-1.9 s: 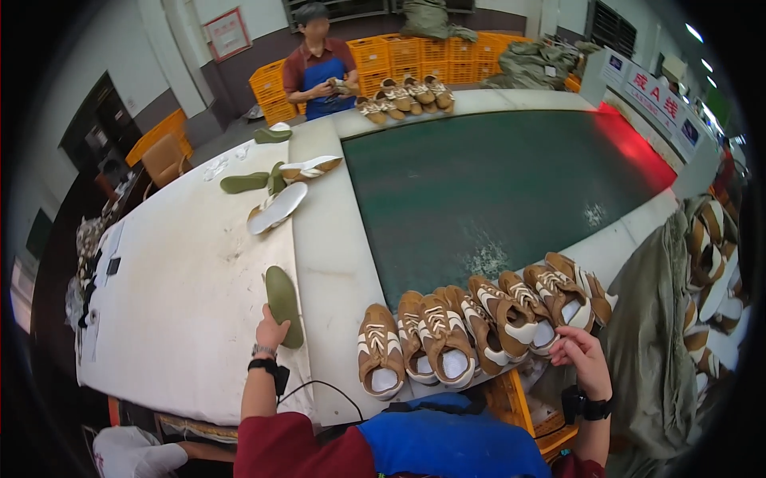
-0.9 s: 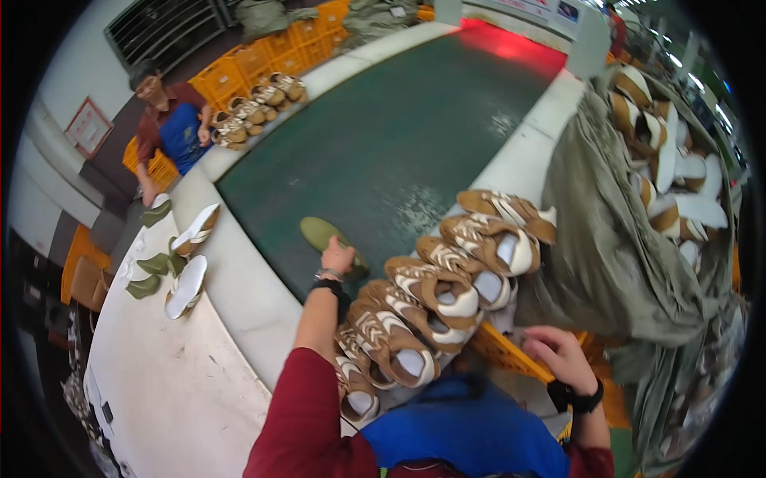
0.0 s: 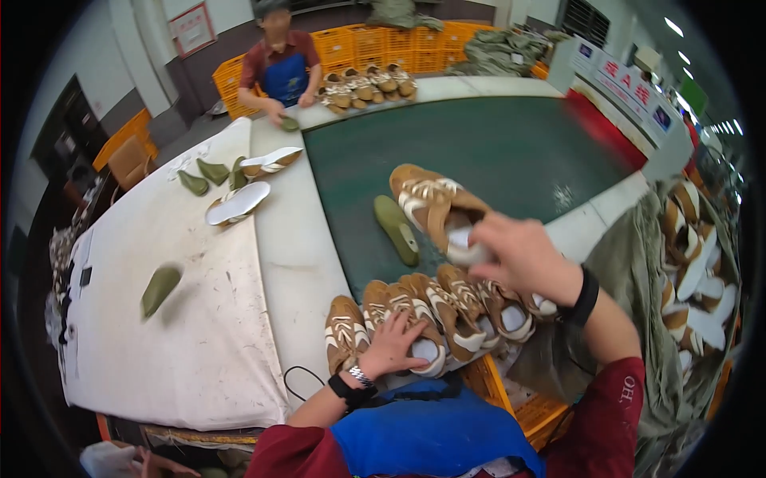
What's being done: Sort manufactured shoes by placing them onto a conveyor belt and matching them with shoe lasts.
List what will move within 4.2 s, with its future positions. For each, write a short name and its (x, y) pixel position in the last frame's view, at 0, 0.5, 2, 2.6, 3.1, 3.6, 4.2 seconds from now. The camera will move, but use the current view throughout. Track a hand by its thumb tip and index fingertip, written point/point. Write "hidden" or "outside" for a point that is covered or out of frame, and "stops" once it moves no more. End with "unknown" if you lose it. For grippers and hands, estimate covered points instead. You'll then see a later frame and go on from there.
brown and white sneaker: (440, 212) (368, 205) (378, 188) stops
brown and white sneaker: hidden hidden (716, 314) (439, 289) (378, 324) (503, 326) (428, 340)
left hand: (424, 361)/(426, 323) (422, 364)/(431, 331) (409, 335)/(420, 305) (459, 362)/(439, 298) (371, 325)/(388, 315) (437, 339)/(441, 313) (467, 344)/(474, 323)
right hand: (476, 269)/(477, 242) (374, 210)/(370, 207) (704, 314)/(709, 322) (449, 343)/(454, 308) (408, 339)/(400, 303) (518, 314)/(520, 286) (647, 472)/(647, 463)

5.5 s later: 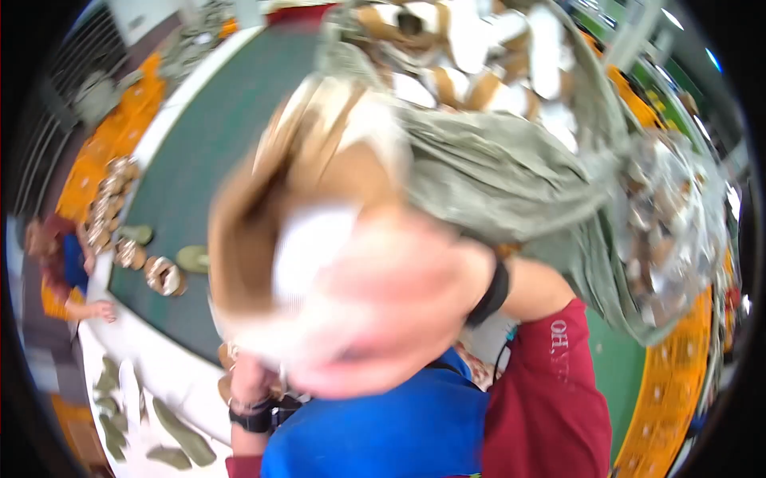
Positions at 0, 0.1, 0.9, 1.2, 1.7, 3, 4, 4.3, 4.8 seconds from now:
brown and white sneaker: (305, 203) (263, 309) (221, 332) (223, 316) (225, 302) (290, 306) stops
brown and white sneaker: hidden hidden hidden hidden hidden (470, 29) (245, 244) (216, 313) (204, 339)
left hand: (269, 327)/(266, 302) (217, 318)/(256, 284) (157, 371)/(178, 324) (143, 357)/(154, 335) (219, 365)/(211, 343) (231, 392)/(209, 382) (238, 348)/(187, 321) (216, 375)/(148, 380) (160, 393)/(155, 372)
right hand: (386, 282)/(403, 301) (304, 385)/(288, 404) (269, 362)/(249, 349) (257, 271)/(235, 302) (246, 307)/(243, 309) (456, 20)/(465, 3) (300, 160)/(280, 166) (247, 258)/(246, 283) (247, 329)/(231, 289)

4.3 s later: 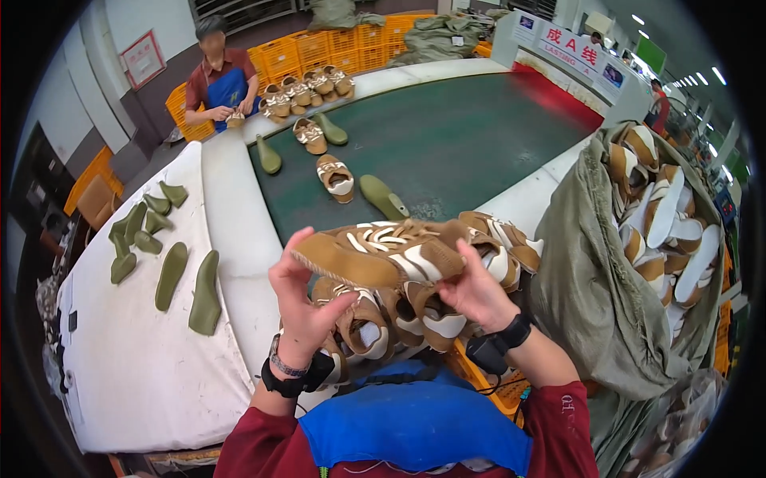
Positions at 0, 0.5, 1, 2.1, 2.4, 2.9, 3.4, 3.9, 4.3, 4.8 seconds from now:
brown and white sneaker: (381, 253) (342, 259) (376, 302) (379, 296) stops
brown and white sneaker: (666, 203) (666, 203) (666, 203) (666, 203) (698, 263) (703, 260) (481, 225) (451, 277) stops
brown and white sneaker: hidden hidden hidden hidden hidden hidden (674, 241) (674, 241) (671, 247) (700, 213)
left hand: (363, 296)/(306, 244) (274, 257)/(280, 239) (290, 282)/(279, 261) (339, 295)/(346, 283) (354, 298)/(357, 284) (367, 301)/(371, 289) (368, 325)/(373, 310) (360, 318)/(362, 307) (378, 311)/(381, 298) (389, 319)/(392, 304)
right hand: (459, 245)/(433, 258) (428, 289)/(419, 251) (409, 344)/(393, 324) (674, 293)/(688, 293) (687, 293)/(686, 302) (702, 264)/(699, 268) (487, 295)/(496, 284) (617, 245)/(617, 235) (686, 265)/(681, 273) (706, 265)/(730, 263)

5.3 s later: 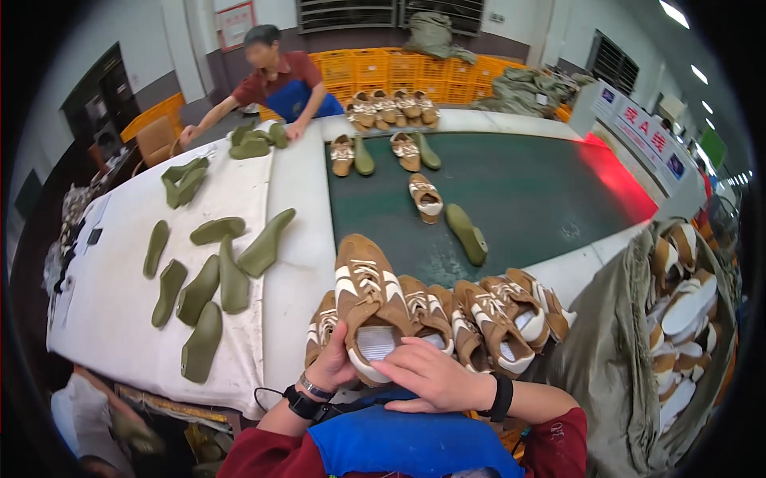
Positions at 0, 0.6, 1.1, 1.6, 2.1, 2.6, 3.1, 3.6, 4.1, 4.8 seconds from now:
green shoe last: (266, 243) (266, 243) (272, 227) (388, 239) (410, 243) stops
brown and white sneaker: (493, 325) (493, 325) (493, 325) (493, 325) (493, 325) (493, 325) (493, 325) hidden hidden (477, 430)
brown and white sneaker: (371, 307) (396, 255) (500, 256) (509, 229) (383, 214) (364, 209) (378, 212) stops
left hand: (339, 317)/(380, 309) (313, 248)/(307, 234) (281, 256)/(265, 230) (399, 247)/(380, 240) (350, 242)/(351, 233) (290, 307)/(291, 291) (353, 367)/(373, 338) (418, 402)/(447, 386) (435, 414)/(447, 391) (427, 430)/(432, 404)
right hand: (395, 398)/(376, 361) (423, 275)/(415, 267) (523, 266)/(519, 263) (520, 249)/(520, 245) (393, 215)/(390, 209) (379, 217)/(376, 213) (632, 142)/(615, 136) (505, 421)/(509, 425) (483, 435)/(486, 437) (487, 427)/(481, 430)

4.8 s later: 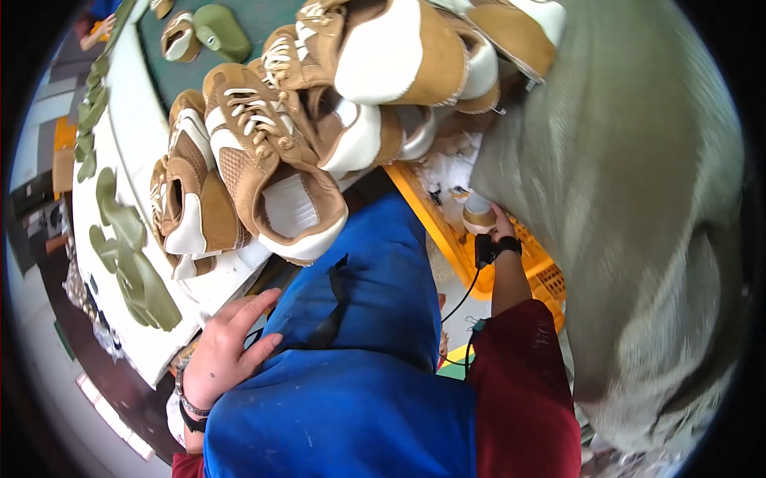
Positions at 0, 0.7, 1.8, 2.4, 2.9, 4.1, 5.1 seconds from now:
brown and white sneaker: (479, 213) (516, 90) (332, 95) (344, 85) stops
brown and white sneaker: hidden hidden hidden hidden hidden (103, 201) (252, 179)
green woven sack of shoes: (622, 191) (622, 191) (622, 191) (622, 191) (622, 191) (622, 191) (726, 204)
left hand: (279, 341)/(274, 294) (214, 345)/(190, 294) (234, 229)/(218, 164) (216, 231)/(200, 175) (165, 257)/(152, 209) (148, 253)/(144, 213) (235, 189)/(238, 126)
right hand: (492, 205)/(487, 208) (282, 444)/(233, 471) (336, 240)/(305, 198) unknown

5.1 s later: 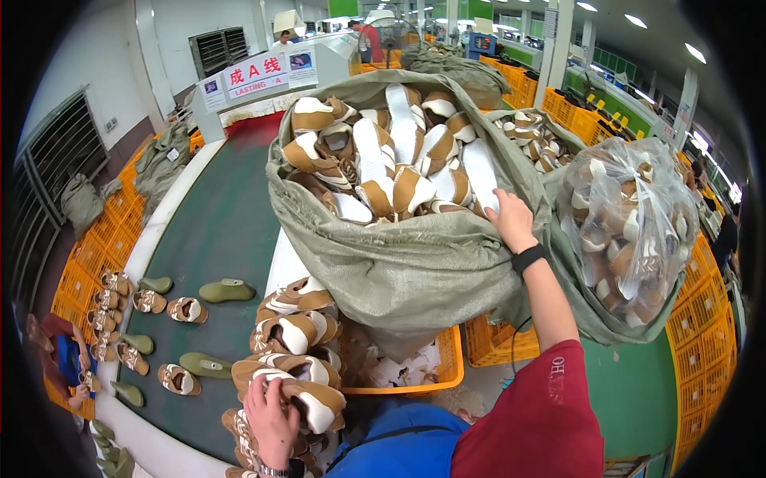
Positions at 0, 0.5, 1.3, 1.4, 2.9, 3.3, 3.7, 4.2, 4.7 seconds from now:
brown and white sneaker: (291, 392) (271, 390) stops
brown and white sneaker: hidden hidden hidden hidden (187, 271) (190, 278) (195, 441) (168, 477) (154, 466)
brown and white sneaker: hidden hidden hidden hidden (314, 185) (239, 222) (180, 373) (147, 452) (134, 424)
green woven sack of shoes: (407, 215) (406, 213) (399, 203) (397, 205) (392, 201) (392, 201) (362, 232) (349, 261) (370, 244)
left hand: (288, 410)/(275, 382) (266, 409)/(252, 382) (311, 270)/(322, 258) (310, 283)/(318, 275) (176, 263)/(175, 261) (252, 295)/(234, 248) (186, 417)/(167, 408) (165, 471)/(148, 467) outside
right hand: (487, 211)/(497, 197) (381, 393)/(372, 387) (388, 147)/(387, 147) (373, 117)/(370, 119) (289, 204)/(298, 196) (273, 272)/(261, 254) (282, 258)/(260, 247) (319, 265)/(303, 257) (376, 226)/(370, 213)

